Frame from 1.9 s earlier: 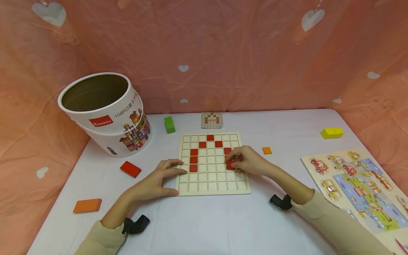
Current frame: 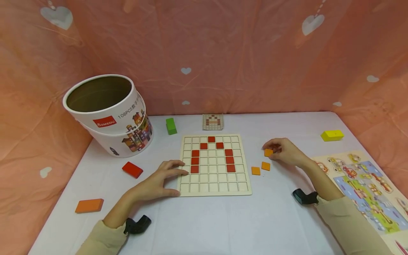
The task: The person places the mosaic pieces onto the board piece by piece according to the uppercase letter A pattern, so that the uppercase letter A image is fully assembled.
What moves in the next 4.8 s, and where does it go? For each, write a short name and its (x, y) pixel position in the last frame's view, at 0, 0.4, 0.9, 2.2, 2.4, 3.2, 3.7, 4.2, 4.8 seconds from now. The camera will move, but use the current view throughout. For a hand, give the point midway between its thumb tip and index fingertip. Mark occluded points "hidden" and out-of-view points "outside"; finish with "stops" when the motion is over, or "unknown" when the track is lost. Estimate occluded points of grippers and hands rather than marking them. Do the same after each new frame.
orange square mosaic tile: (268, 152) (240, 149) (205, 158) stops
orange square mosaic tile: (266, 166) (266, 166) (266, 166) hidden hidden (265, 165) (230, 154) (213, 159) (213, 160)
right hand: (264, 153) (235, 148) (202, 157) (221, 164) (246, 162) (260, 166) (228, 153) (211, 156) (211, 168)

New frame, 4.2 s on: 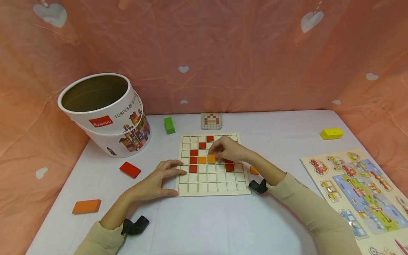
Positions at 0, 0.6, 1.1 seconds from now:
right hand: (210, 156) (209, 167) (210, 169)

